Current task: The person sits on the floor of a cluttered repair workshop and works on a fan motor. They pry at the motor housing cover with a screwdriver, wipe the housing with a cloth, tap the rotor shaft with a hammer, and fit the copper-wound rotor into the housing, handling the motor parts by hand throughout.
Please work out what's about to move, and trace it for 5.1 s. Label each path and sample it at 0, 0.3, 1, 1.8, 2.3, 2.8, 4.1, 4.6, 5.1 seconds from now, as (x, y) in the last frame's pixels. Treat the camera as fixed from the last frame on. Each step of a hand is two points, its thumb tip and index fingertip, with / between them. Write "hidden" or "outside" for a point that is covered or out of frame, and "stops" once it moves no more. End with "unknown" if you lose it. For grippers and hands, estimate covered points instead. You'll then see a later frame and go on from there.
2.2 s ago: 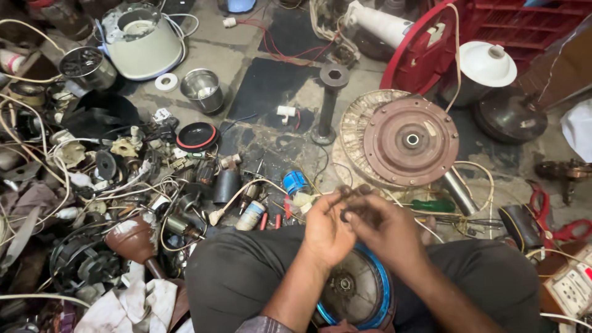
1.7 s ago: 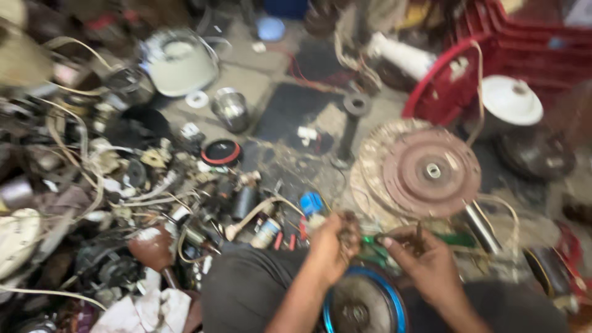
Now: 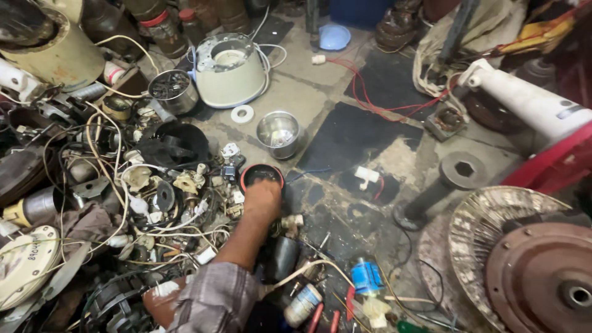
black bowl with red rim: (262, 178) (263, 179) (369, 232) (371, 238) (377, 237) stops
left hand: (281, 193)/(276, 188) (272, 189)/(271, 188) (344, 239)/(357, 231) (362, 227)/(365, 224) (390, 247)/(395, 234) outside (526, 328)/(525, 280) stops

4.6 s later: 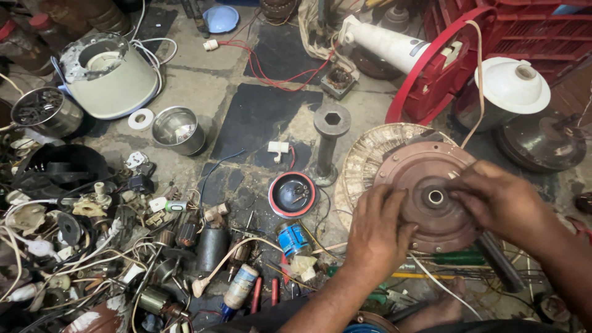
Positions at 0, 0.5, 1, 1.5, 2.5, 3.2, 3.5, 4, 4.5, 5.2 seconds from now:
small yellow-handled screwdriver: hidden hidden (521, 193) (506, 195) (485, 205) (487, 202) (487, 196) (485, 197) (489, 191) (481, 189)
left hand: (412, 228)/(402, 189) (413, 227)/(403, 190) (411, 228)/(402, 191) (421, 245)/(427, 217) (422, 245)/(427, 215) (423, 245)/(428, 214) (423, 244)/(428, 214) (423, 244)/(428, 213) (424, 244)/(428, 213) (424, 236)/(420, 215)
right hand: (454, 198)/(449, 184) (457, 200)/(453, 185) (525, 206)/(524, 175) (508, 202)/(553, 173) (483, 212)/(509, 186) (483, 205)/(512, 186) (469, 196)/(503, 174) (477, 200)/(504, 165) (478, 194)/(505, 157) (466, 196)/(485, 150)

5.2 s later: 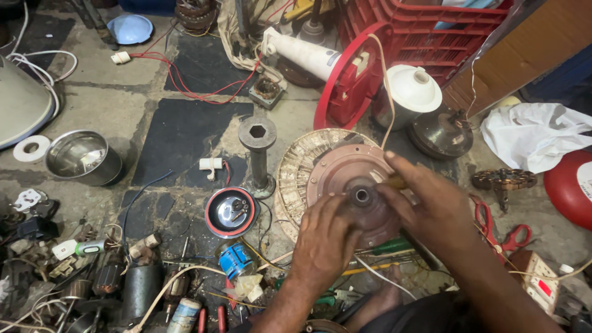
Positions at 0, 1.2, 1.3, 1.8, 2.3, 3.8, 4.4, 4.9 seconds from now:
small yellow-handled screwdriver: (394, 183) (394, 184) (390, 186) (389, 185) (391, 184) (395, 173) (376, 177) (396, 179)
left hand: (357, 233)/(351, 213) (357, 237)/(353, 204) (357, 237)/(353, 205) (358, 237)/(354, 204) (358, 237)/(354, 205) (354, 235)/(346, 200) stops
right hand: (385, 191)/(392, 149) (393, 191)/(403, 157) (389, 193)/(397, 166) (395, 197)/(391, 172) (395, 191)/(401, 162) (385, 188)/(388, 172) (373, 183)/(379, 179) (400, 186)/(392, 173)

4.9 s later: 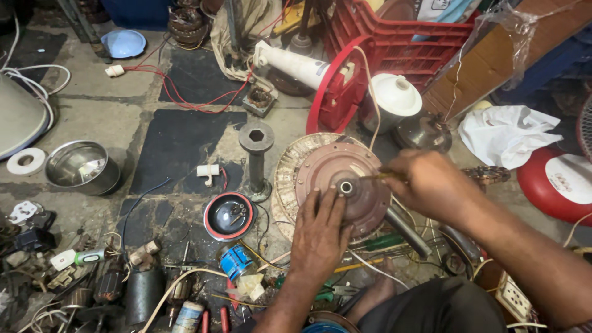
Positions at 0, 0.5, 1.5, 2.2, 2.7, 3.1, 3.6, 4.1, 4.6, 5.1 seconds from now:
round brown motor housing cover: (344, 187) (344, 188) (341, 184) (340, 184) (341, 183) (340, 182) (338, 185) (334, 202) (340, 239) (319, 212)
small yellow-handled screwdriver: (384, 176) (378, 179) hidden hidden hidden hidden hidden (396, 175) (369, 172) (352, 218)
left hand: (349, 228)/(341, 195) (348, 229)/(339, 196) (348, 223)/(338, 189) (348, 224)/(337, 191) (348, 223)/(337, 191) (348, 223)/(337, 189) (325, 183)/(306, 160) (310, 201)/(306, 184) (307, 247)/(315, 228) (306, 236)/(312, 226)
right hand: (388, 182)/(381, 171) (379, 187)/(374, 175) (366, 172)/(371, 167) (365, 173)/(366, 164) (361, 175)/(369, 165) (366, 175)/(367, 165) (372, 175)/(373, 164) (379, 178)/(374, 180) (351, 182)/(360, 163) (338, 221)/(344, 197)

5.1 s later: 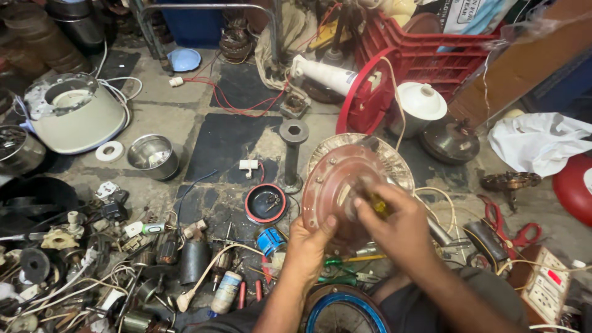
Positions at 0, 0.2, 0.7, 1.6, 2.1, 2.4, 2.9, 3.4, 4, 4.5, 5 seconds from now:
left hand: (333, 217)/(338, 211) (333, 215)/(336, 208) (332, 215)/(334, 204) (337, 222)/(337, 210) (333, 222)/(333, 210) (336, 222)/(335, 208) (337, 223)/(337, 211) (335, 220)/(334, 206) (337, 219)/(336, 205) (341, 220)/(341, 203) (346, 219)/(340, 183)
right hand: (362, 203)/(367, 183) (383, 213)/(377, 191) (376, 218)/(367, 200) (371, 214)/(370, 204) (369, 206)/(370, 211) (374, 211)/(376, 209) (373, 209)/(378, 212) (370, 201)/(375, 210) (371, 209)/(372, 201) (376, 202)/(382, 213) (374, 199)/(383, 206)

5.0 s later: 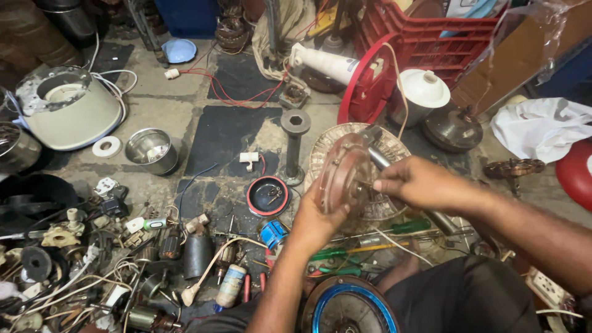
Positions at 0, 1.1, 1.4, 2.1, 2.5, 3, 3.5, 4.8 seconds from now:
round brown motor housing cover: (346, 178) (357, 170) (356, 171) (353, 172) stops
small yellow-handled screwdriver: (373, 186) (389, 185) (387, 182) (384, 179) (383, 178) (366, 174) (373, 179) (376, 177)
left hand: (350, 208)/(343, 173) (356, 204)/(359, 185) (352, 203)/(355, 184) (350, 201)/(350, 181) stops
right hand: (378, 188)/(386, 195) (391, 188)/(400, 190) (388, 179)/(390, 188) (384, 182)/(383, 168) (384, 176)/(379, 176) (399, 193)/(373, 172) (375, 182)/(372, 170) (378, 177)/(386, 184)

